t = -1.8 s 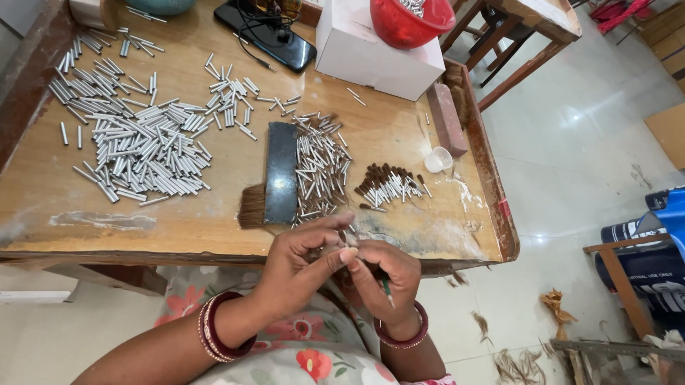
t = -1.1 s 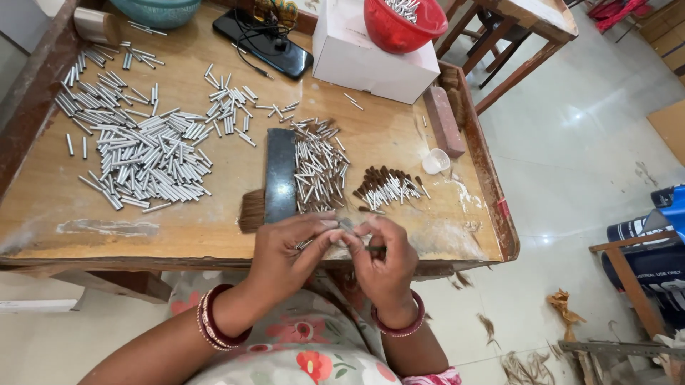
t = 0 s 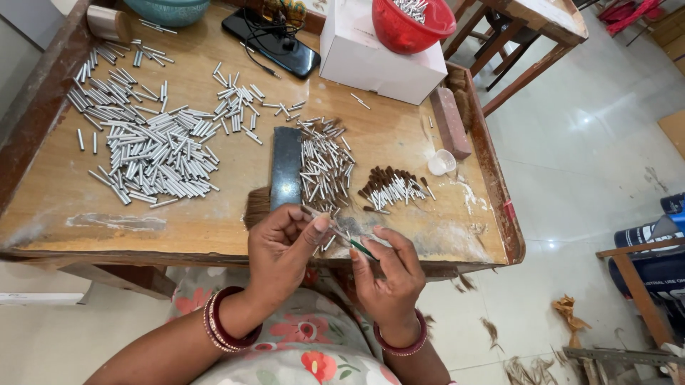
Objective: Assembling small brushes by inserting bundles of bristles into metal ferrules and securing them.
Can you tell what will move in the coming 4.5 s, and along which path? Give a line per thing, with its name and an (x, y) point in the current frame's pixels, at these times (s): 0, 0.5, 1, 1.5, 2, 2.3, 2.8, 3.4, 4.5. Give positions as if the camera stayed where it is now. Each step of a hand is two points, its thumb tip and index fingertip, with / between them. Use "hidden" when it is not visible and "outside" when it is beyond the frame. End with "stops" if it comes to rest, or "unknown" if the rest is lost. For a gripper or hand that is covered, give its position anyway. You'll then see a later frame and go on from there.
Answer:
thin green-handled tool: (360, 247) (395, 290) (392, 303) (357, 236) (371, 262) (374, 245) (354, 242) (397, 292) (343, 199)
metal ferrule with bristles: (330, 225) (349, 257) (348, 251) hidden hidden hidden hidden hidden hidden
metal ferrule with bristles: hidden hidden hidden hidden (353, 231) (339, 221) (333, 225) (354, 258) hidden
left hand: (319, 223)/(317, 229) (338, 248)/(341, 252) (354, 265)/(352, 262) (308, 210)/(297, 194) (352, 237)/(354, 229) (333, 224)/(336, 224) (328, 224)/(326, 230) (344, 249)/(346, 255) (295, 203)/(290, 194)
right hand: (360, 247)/(366, 238) (360, 272)/(363, 262) (358, 276)/(361, 267) (354, 243)/(357, 239) (360, 238)/(384, 221) (346, 263)/(390, 208) (361, 248)/(366, 237) (363, 272)/(366, 260) (350, 206)/(345, 198)

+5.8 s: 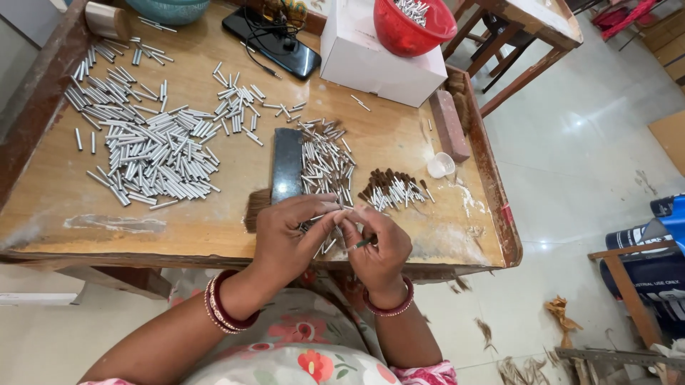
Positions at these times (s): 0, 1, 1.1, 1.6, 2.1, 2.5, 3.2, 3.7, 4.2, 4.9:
thin green-handled tool: (361, 244) (346, 232) (346, 234) (385, 277) (381, 297) (403, 236) (373, 244) (351, 232) (363, 257) (382, 297)
metal ferrule with bristles: (334, 214) (329, 220) (329, 221) (347, 249) (349, 249) hidden hidden hidden hidden hidden
metal ferrule with bristles: hidden hidden hidden hidden hidden hidden (345, 226) (327, 215) (324, 214) (348, 245)
left hand: (335, 215)/(337, 205) (322, 217)/(321, 224) (322, 219)/(321, 224) (337, 242)/(343, 242) (355, 259)/(347, 263) (316, 216)/(310, 193) (338, 231)/(338, 219) (315, 211)/(319, 208) (323, 220)/(322, 224) (353, 257)/(352, 260)
right hand: (343, 220)/(361, 205) (357, 239)/(360, 229) (356, 242)/(359, 232) (357, 261)/(361, 252) (357, 263)/(363, 255) (385, 227)/(385, 221) (351, 227)/(371, 206) (360, 240)/(364, 229) (358, 245)/(368, 235) (357, 264)/(365, 255)

